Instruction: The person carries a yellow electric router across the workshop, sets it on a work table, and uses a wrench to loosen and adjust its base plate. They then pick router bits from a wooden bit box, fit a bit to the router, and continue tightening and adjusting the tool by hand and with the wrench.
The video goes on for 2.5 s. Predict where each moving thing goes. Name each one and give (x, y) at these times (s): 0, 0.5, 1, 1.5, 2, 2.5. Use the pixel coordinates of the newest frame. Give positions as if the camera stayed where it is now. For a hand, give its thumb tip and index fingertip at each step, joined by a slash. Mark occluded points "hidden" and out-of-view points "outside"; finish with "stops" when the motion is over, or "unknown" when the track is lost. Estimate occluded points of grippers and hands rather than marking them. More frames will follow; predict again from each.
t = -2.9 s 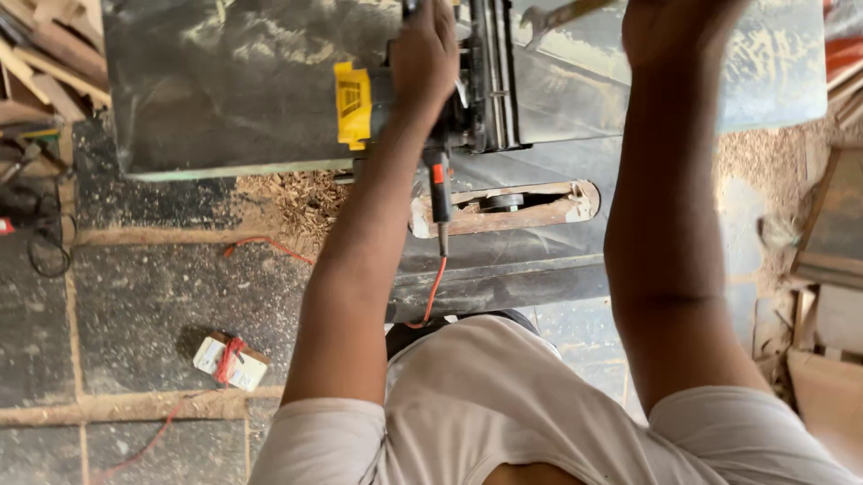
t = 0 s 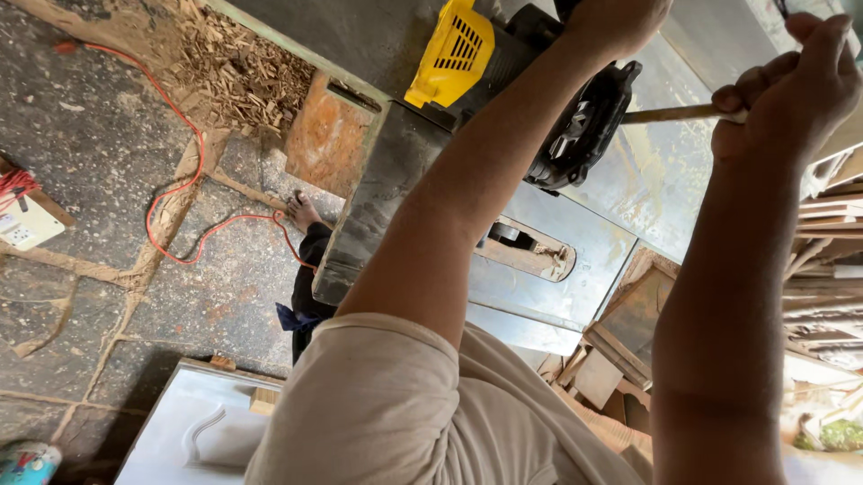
yellow and black electric router: hidden (521, 89) (513, 93) (523, 112) (524, 117) (499, 93)
metal wrench: (681, 115) (679, 109) (635, 116) (648, 130) (654, 125) (784, 98)
right hand: (851, 27)/(792, 31) (808, 18)/(774, 26) (644, 133)/(691, 118) (660, 148)/(702, 122) (670, 149)/(718, 122) (781, 135)/(791, 143)

